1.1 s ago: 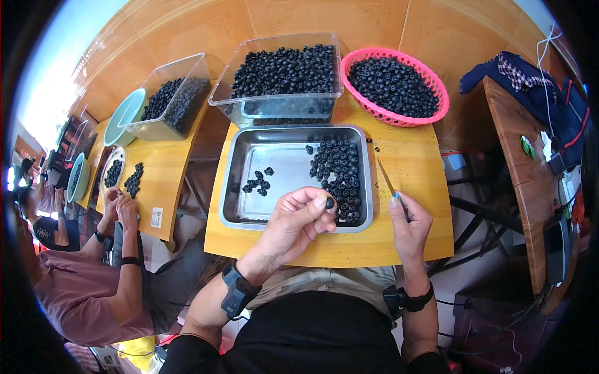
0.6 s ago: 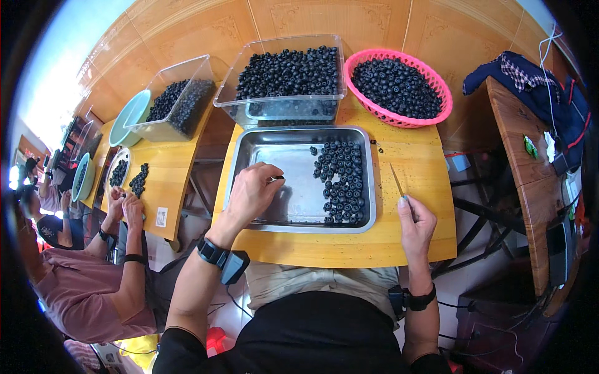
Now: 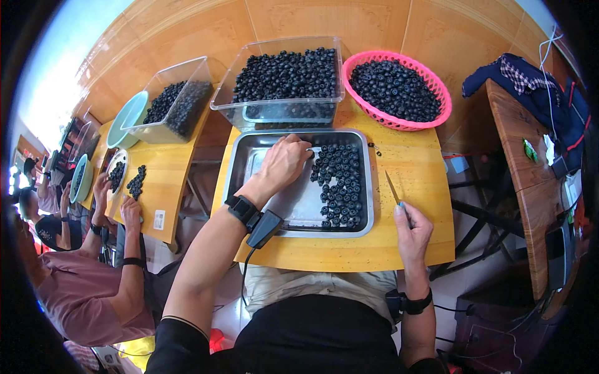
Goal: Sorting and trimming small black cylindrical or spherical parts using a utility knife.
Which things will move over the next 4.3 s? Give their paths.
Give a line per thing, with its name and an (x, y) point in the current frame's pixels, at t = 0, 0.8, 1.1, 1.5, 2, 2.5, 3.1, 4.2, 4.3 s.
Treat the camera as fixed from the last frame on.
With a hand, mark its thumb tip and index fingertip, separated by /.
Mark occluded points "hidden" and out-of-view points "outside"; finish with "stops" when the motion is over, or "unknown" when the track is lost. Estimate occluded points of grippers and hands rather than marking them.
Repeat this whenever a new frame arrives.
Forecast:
small knife with blue handle: (398, 201) (397, 201) (372, 207) (356, 215) (353, 219) (388, 198) (400, 199) (397, 203) (397, 203)
small black round piece: (311, 151) (320, 164) (336, 185) (335, 196) (330, 203) (324, 220) (277, 182) hidden hidden
left hand: (308, 154)/(308, 146) (320, 171)/(319, 165) (326, 187)/(332, 180) (328, 195)/(334, 190) (322, 202)/(330, 194) (314, 216)/(321, 213) (281, 186)/(279, 179) (310, 187)/(317, 183) (309, 187)/(316, 183)
right hand: (397, 209)/(399, 204) (396, 211)/(399, 206) (372, 217)/(376, 208) (355, 227)/(362, 212) (352, 230)/(360, 214) (387, 208)/(391, 199) (400, 208)/(401, 205) (397, 212)/(400, 208) (397, 212)/(400, 209)

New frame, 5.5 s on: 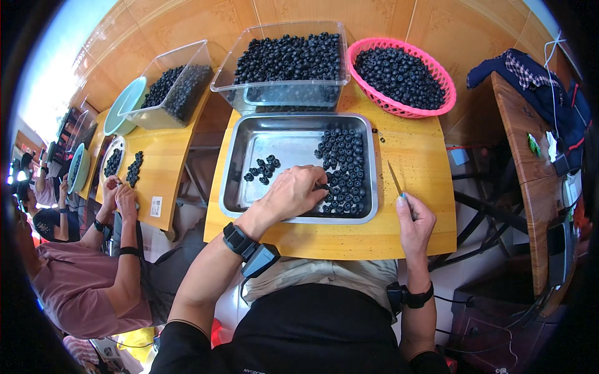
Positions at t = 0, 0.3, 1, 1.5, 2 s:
small knife with blue handle: (400, 191) (400, 192) (359, 201) (355, 188) (351, 192)
small black round piece: (324, 186) (333, 189) (339, 185) (346, 193) (344, 196)
left hand: (324, 192)/(322, 183) (330, 194)/(333, 189) (330, 184)/(337, 177) (334, 195)/(345, 184) (330, 195)/(342, 188)
right hand: (400, 200)/(402, 196) (399, 201)/(402, 197) (358, 212)/(364, 200) (346, 203)/(353, 189) (340, 206)/(350, 188)

